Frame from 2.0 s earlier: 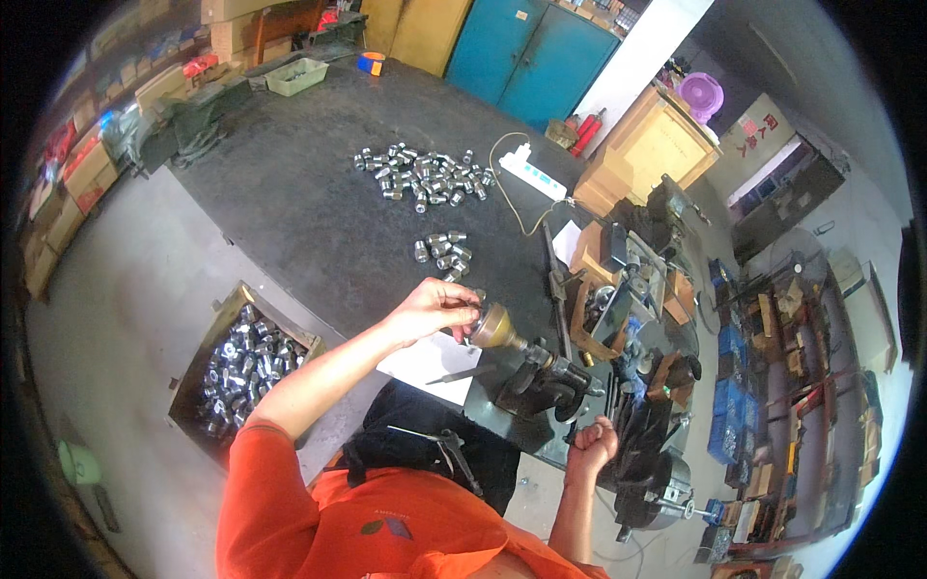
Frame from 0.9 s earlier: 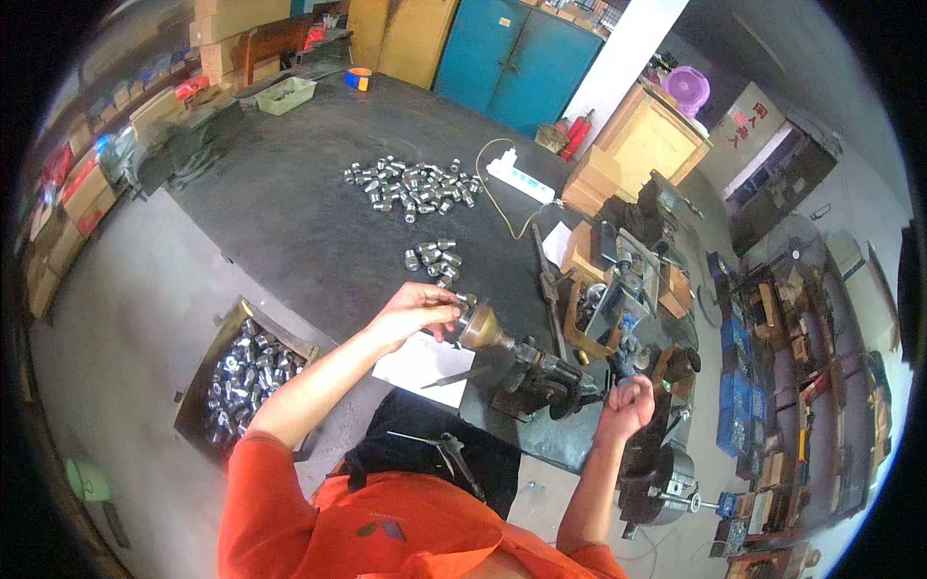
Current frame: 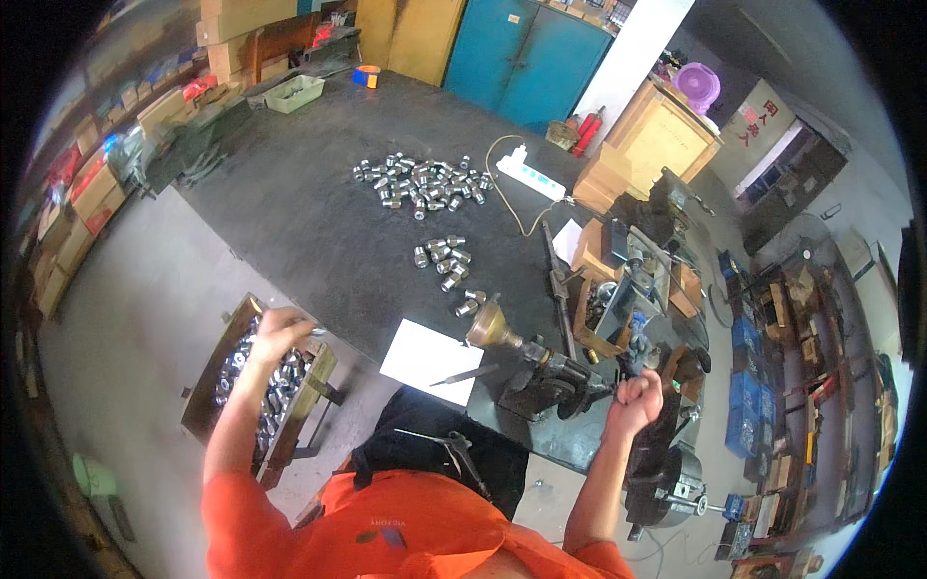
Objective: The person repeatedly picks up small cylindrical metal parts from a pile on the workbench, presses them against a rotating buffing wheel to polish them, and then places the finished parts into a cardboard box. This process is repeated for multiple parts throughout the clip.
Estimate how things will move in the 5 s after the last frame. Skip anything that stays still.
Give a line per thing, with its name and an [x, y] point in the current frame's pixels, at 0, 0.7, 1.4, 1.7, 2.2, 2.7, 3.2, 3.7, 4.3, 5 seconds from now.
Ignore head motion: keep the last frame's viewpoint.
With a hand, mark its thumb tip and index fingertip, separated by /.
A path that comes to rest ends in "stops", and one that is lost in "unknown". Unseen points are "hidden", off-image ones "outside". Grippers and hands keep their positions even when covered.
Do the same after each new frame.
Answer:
metal crank handle: [618, 382] [591, 409] [584, 416] [584, 415] [584, 413] [585, 418] [582, 420] [615, 404] [594, 405] [588, 427]
cylindrical steel fitting: [465, 308] [465, 308] [457, 307] [447, 334] [431, 360] [453, 313] [464, 314] stops
left hand: [311, 324]/[312, 326] [376, 325]/[376, 305] [461, 320]/[455, 309] [450, 343]/[447, 326] [434, 362]/[435, 349] [450, 313]/[457, 302] [462, 312]/[471, 303] [465, 319]/[474, 306] [469, 321]/[479, 307] [471, 302]/[475, 315]
right hand: [655, 379]/[644, 373] [604, 399]/[601, 394] [603, 405]/[596, 401] [602, 406]/[596, 400] [602, 405]/[597, 399] [602, 407]/[598, 401] [605, 414]/[599, 410] [645, 408]/[633, 403] [608, 393]/[599, 390] [629, 423]/[622, 416]

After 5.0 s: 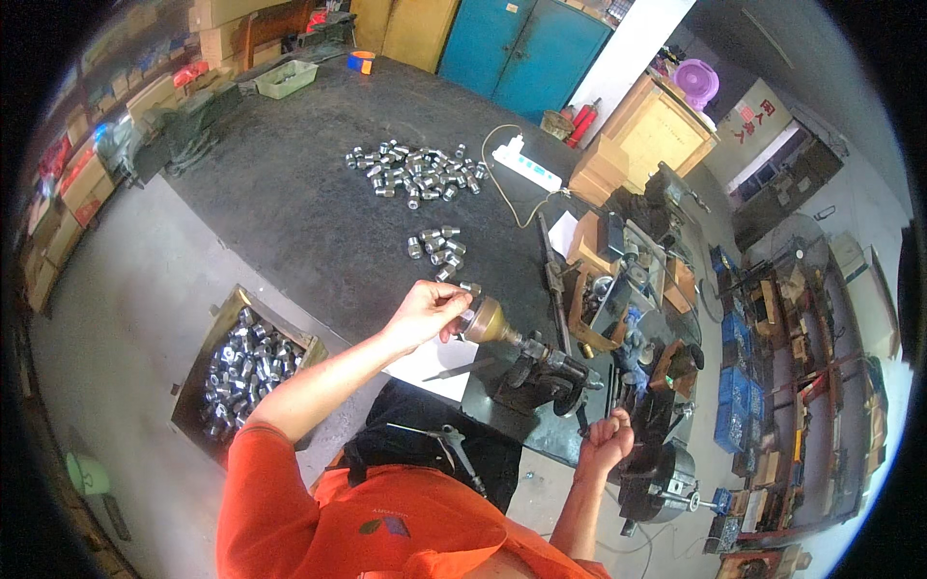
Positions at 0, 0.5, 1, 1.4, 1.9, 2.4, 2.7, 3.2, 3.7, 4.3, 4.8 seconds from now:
metal crank handle: [584, 423] [607, 362] [572, 425] [610, 368] [572, 425] [584, 400] [577, 410] stops
cylindrical steel fitting: [462, 314] [465, 308] [462, 309] [364, 329] [241, 339] hidden hidden hidden hidden hidden hidden
cylindrical steel fitting: [471, 288] [471, 288] [471, 288] [471, 288] [471, 288] [475, 283] [466, 304] [424, 360] [424, 361] [427, 352] [421, 345]
left hand: [469, 296]/[473, 309] [469, 291]/[471, 301] [461, 294]/[464, 298] [363, 320]/[366, 318] [254, 365]/[252, 355] [471, 294]/[470, 289] [460, 318]/[463, 295] [425, 367]/[427, 350] [427, 366]/[429, 349] [433, 357]/[434, 341] [430, 354]/[422, 336]
right hand: [625, 419]/[618, 413] [628, 353]/[617, 349] [607, 416]/[597, 412] [641, 355]/[630, 351] [606, 417]/[599, 412] [600, 390]/[595, 385] [597, 402]/[592, 398] stops

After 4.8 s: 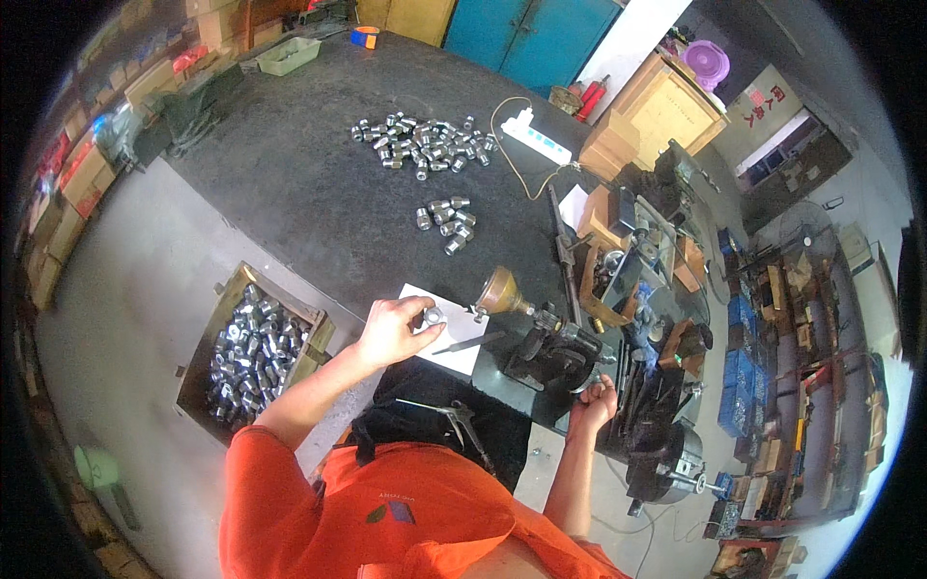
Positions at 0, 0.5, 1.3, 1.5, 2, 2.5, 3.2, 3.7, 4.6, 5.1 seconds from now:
metal crank handle: [588, 386] [587, 391] [591, 403] [616, 383] [605, 356] [588, 402] [626, 343] [588, 385] [583, 388] [591, 378]
cylindrical steel fitting: [430, 317] [470, 286] [473, 286] [472, 288] [474, 288] [477, 288] [473, 284] [470, 282] hidden hidden
left hand: [438, 327]/[430, 309] [468, 279]/[473, 272] [479, 278]/[484, 273] [476, 278]/[481, 273] [478, 277]/[483, 276] [480, 281]/[487, 277] [474, 271]/[480, 270] [466, 266]/[471, 269] [306, 307]/[302, 291] [452, 254]/[461, 240]
right hand: [609, 383]/[604, 376] [611, 382]/[605, 376] [623, 400]/[617, 393] [652, 382]/[641, 377] [620, 347]/[608, 342] [625, 397]/[618, 390] [656, 337]/[648, 329] [609, 375]/[601, 373] [608, 382]/[602, 377] [607, 369]/[604, 361]

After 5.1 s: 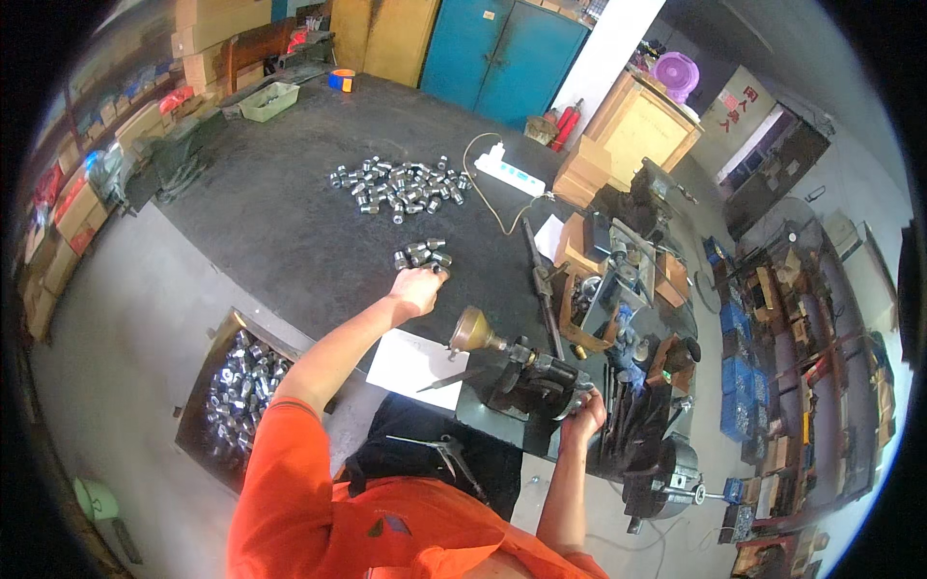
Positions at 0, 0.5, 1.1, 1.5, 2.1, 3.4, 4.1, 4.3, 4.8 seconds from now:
metal crank handle: [578, 404] [570, 414] [572, 413] [573, 415] [571, 425] [572, 426] [575, 429] [581, 423] [565, 424]
cylindrical steel fitting: [435, 275] [425, 289] [412, 370] [425, 318] [450, 322] stops
left hand: [432, 294]/[440, 280] [429, 297]/[426, 284] [418, 372]/[418, 358] [420, 314]/[427, 308] [446, 319]/[457, 309] [454, 320]/[462, 314] [454, 317]/[460, 319] [454, 317]/[460, 319] [447, 310]/[449, 325]
right hand: [593, 393]/[589, 386] [591, 400]/[586, 397] [593, 405]/[589, 399] [594, 404]/[588, 400] [599, 416]/[592, 413] [605, 414]/[597, 410] [616, 423]/[606, 416] [626, 420]/[615, 412] [595, 419]/[587, 413]

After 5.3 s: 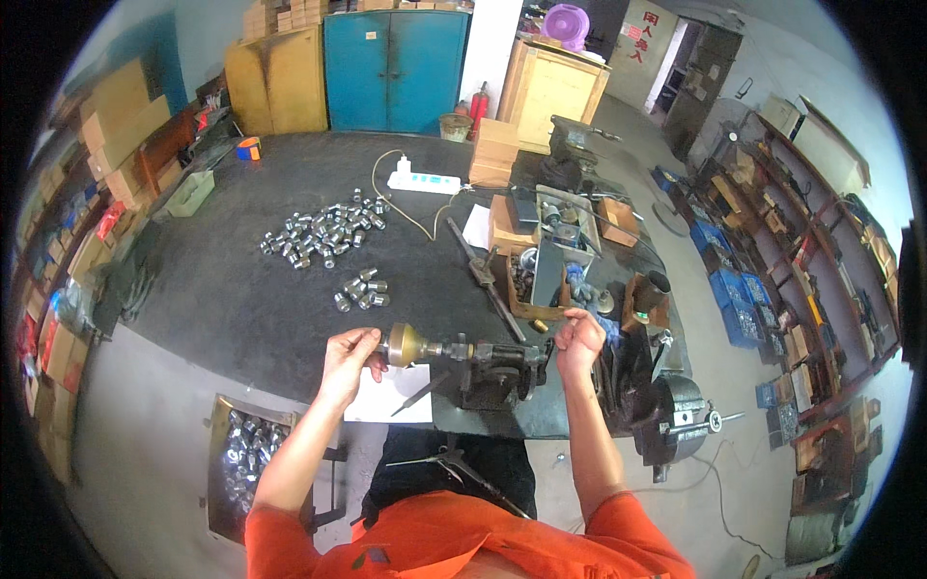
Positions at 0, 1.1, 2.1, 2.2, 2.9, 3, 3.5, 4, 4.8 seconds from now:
metal crank handle: [553, 340] [566, 376] [555, 382] [552, 388] [553, 389] [552, 391] [552, 389] [557, 392] [552, 386]
cylindrical steel fitting: [381, 346] [237, 458] hidden hidden hidden hidden hidden hidden hidden
cylindrical steel fitting: [342, 301] [342, 301] [341, 313] [341, 346] [372, 390] [365, 371] [386, 343] stops
left hand: [375, 331]/[384, 344] [253, 459]/[253, 468] [346, 321]/[339, 312] [352, 353]/[347, 342] [376, 393]/[372, 380] [374, 376]/[372, 366] [379, 340]/[385, 332] [384, 341]/[390, 332] [390, 342]/[397, 333]
right hand: [581, 314]/[569, 314] [608, 360]/[590, 355] [571, 364]/[560, 363] [573, 369]/[562, 369] [571, 371]/[564, 368] [571, 371]/[564, 369] [571, 372]/[564, 370] [600, 370]/[587, 368] [571, 369]/[562, 367]

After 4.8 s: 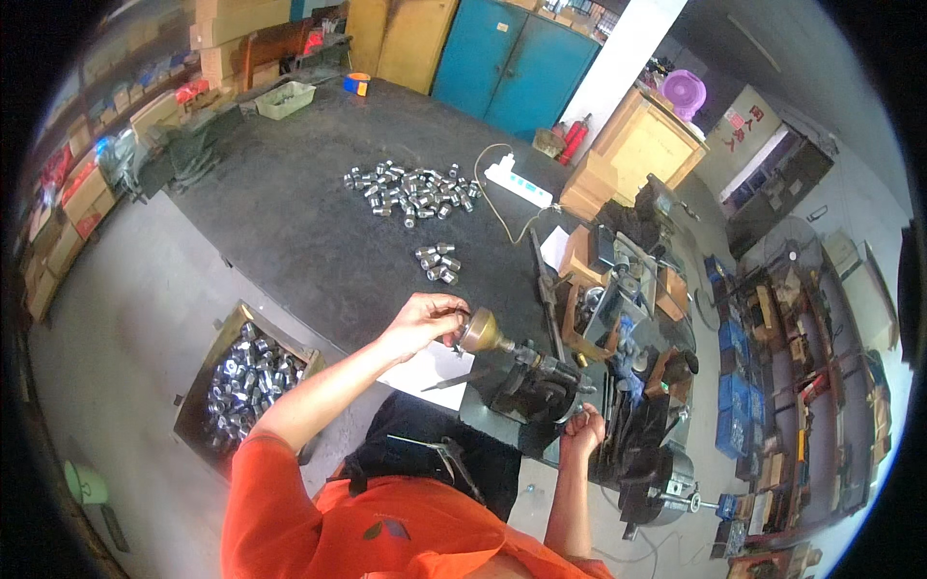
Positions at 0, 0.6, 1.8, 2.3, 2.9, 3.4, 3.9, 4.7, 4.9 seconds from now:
metal crank handle: [571, 418] [583, 404] [603, 382] [568, 424] [575, 409] [572, 416] [572, 418] [571, 423] [575, 432]
cylindrical steel fitting: [459, 326] [464, 327] [384, 331] hidden hidden hidden hidden hidden hidden
cylindrical steel fitting: [436, 272] [436, 272] [436, 272] [436, 272] [430, 268] [412, 340] [417, 360] [457, 321] [458, 323]
left hand: [461, 322]/[469, 316] [466, 319]/[472, 313] [381, 324]/[382, 325] [244, 387]/[242, 374] [426, 281]/[430, 272] [414, 348]/[414, 332] [419, 365]/[420, 348] [458, 322]/[464, 312] [456, 325]/[465, 310]
right hand: [594, 409]/[586, 405] [596, 390]/[588, 388] [638, 367]/[628, 363] [597, 418]/[586, 415] [592, 399]/[586, 393] [594, 407]/[585, 403] [594, 406]/[587, 403] [597, 415]/[589, 412] [608, 425]/[601, 422]

